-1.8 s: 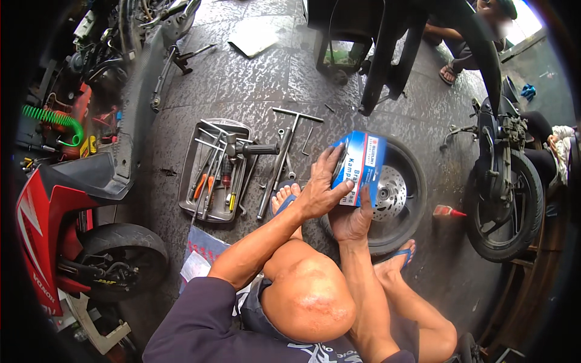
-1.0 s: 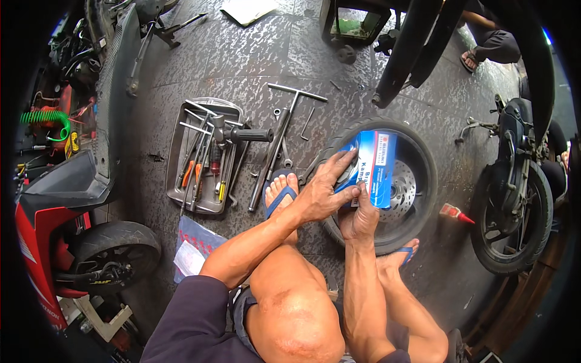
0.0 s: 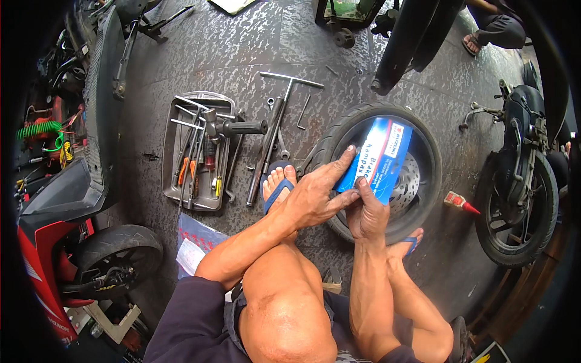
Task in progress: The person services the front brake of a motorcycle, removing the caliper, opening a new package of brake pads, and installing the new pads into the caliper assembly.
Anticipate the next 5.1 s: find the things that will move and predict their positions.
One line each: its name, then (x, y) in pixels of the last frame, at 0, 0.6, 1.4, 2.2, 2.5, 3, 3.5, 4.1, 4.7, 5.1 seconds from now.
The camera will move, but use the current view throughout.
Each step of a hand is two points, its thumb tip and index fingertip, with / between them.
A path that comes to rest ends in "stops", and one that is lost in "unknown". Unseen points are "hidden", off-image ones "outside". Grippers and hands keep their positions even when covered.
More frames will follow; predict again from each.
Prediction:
blue and white brake pad package: (374, 161) (381, 164) (385, 168) (354, 155) (353, 149) (346, 150) (336, 149) (318, 143) (317, 136) (292, 112)
left hand: (355, 192)/(348, 145) (345, 178)/(344, 158) (343, 178)/(344, 167) (318, 149)/(327, 152) (329, 152)/(336, 144) (304, 141)/(314, 145) (294, 141)/(307, 143) (313, 156)/(315, 149) (282, 149)/(285, 138) (272, 152)/(269, 137)
right hand: (362, 179)/(371, 159) (358, 175)/(363, 162) (362, 177)/(368, 168) (357, 171)/(360, 149) (351, 169)/(357, 148) (345, 164)/(351, 142) (342, 164)/(350, 140) (328, 164)/(328, 156) (336, 136)/(327, 123) (317, 114)/(307, 112)

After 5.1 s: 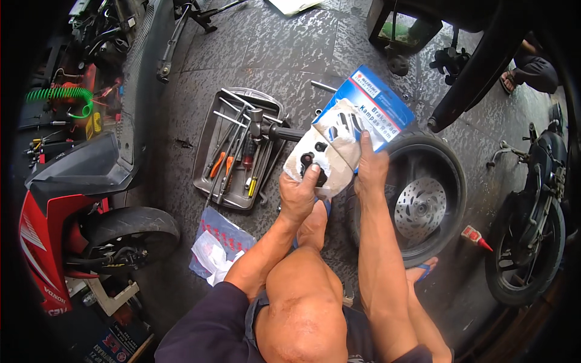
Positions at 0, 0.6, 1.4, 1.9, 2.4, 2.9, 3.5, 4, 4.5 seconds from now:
blue and white brake pad package: (347, 132) (330, 133) (333, 137) (329, 143) (334, 150) (303, 122) (299, 35) stops
grey brake pad: hidden hidden hidden hidden (356, 174) (385, 179) (427, 209) (424, 208) (422, 210)
grey brake pad: hidden hidden hidden hidden (359, 198) (372, 200) (394, 218) (410, 232) (410, 232)
left hand: (319, 166)/(318, 150) (328, 155)/(326, 155) (334, 168)/(343, 165) (337, 160)/(344, 159) (339, 161)/(348, 166) (304, 132)/(310, 129) (293, 101)/(292, 102) (355, 167)/(348, 168) (375, 102)/(380, 95)
right hand: (366, 136)/(355, 131) (351, 157)/(346, 166) (361, 142)/(337, 145) (362, 155)/(353, 156) (371, 169)/(355, 166) (397, 174)/(386, 173) (421, 202)/(430, 204) (436, 202)/(442, 201) (447, 184)/(448, 181)

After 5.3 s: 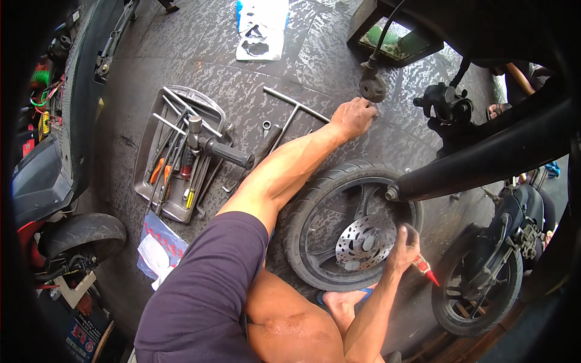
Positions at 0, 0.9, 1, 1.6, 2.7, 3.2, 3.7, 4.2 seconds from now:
left hand: (371, 120)/(371, 113) (368, 120)/(367, 117) (367, 119)/(367, 117) (373, 119)/(369, 115) (411, 110)/(404, 103) (347, 164)/(343, 165) (314, 219)/(315, 215) (328, 218)/(329, 213)
right hand: (404, 227)/(404, 225) (397, 226)/(397, 224) (397, 226)/(397, 224) (395, 228)/(395, 226) (389, 231)/(389, 230) (394, 248)/(394, 245) (346, 258)/(354, 264) (352, 262)/(357, 262)

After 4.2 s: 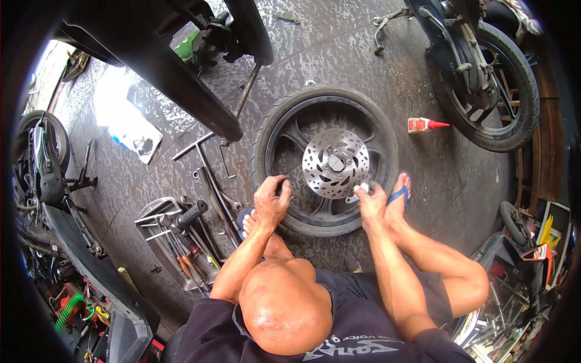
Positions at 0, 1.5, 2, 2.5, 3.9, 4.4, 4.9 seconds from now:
grey brake pad: (336, 163) hidden (335, 163) (264, 149) hidden hidden hidden
grey brake pad: (360, 191) (275, 166) (246, 181) (232, 154) (195, 76) (199, 70) hidden
left hand: (287, 181)/(286, 177) (258, 155)/(262, 156) (235, 160)/(240, 163) (241, 156)/(240, 158) (212, 71)/(189, 66) (215, 64)/(187, 57) (213, 60)/(187, 51)
right hand: (356, 186)/(364, 181) (322, 157)/(317, 155) (331, 170)/(342, 156) (275, 145)/(271, 143) (223, 81)/(225, 75) (222, 75)/(220, 72) (216, 70)/(212, 72)

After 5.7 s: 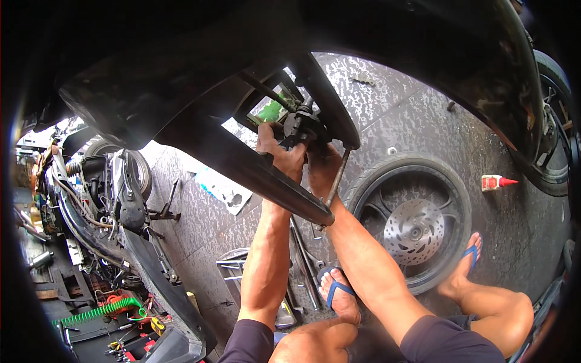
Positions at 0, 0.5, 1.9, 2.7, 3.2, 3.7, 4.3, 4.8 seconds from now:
black caliper mounting bracket: hidden hidden (320, 168) (378, 176) (358, 156) (334, 136) (330, 133) (326, 136)
left hand: (305, 135)/(277, 125) (301, 135)/(276, 127) (303, 165)/(303, 151) (293, 165)/(300, 144) (289, 165)/(301, 142) (285, 163)/(303, 139) stops
right hand: (308, 139)/(304, 140) (314, 139)/(306, 135) (310, 184)/(321, 170) (382, 181)/(382, 171) (365, 160)/(362, 152) (335, 142)/(333, 127) (330, 138)/(334, 132) (324, 141)/(332, 137)

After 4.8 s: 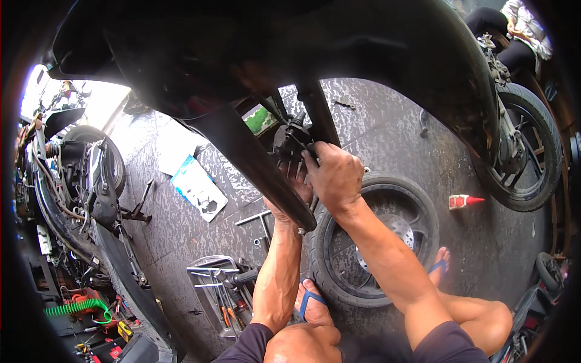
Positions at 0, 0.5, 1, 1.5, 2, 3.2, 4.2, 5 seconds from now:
left hand: (266, 174)/(286, 152) (271, 168)/(285, 156) (261, 171)/(284, 157) (271, 169)/(293, 153) (268, 174)/(291, 155) (278, 173)/(287, 158) (268, 168)/(280, 155) (289, 188)/(295, 188)
right hand: (309, 155)/(316, 152) (305, 156)/(308, 153) (304, 157)/(308, 151) (305, 153)/(310, 145) (306, 152)/(310, 145) (307, 155)/(304, 148) stops

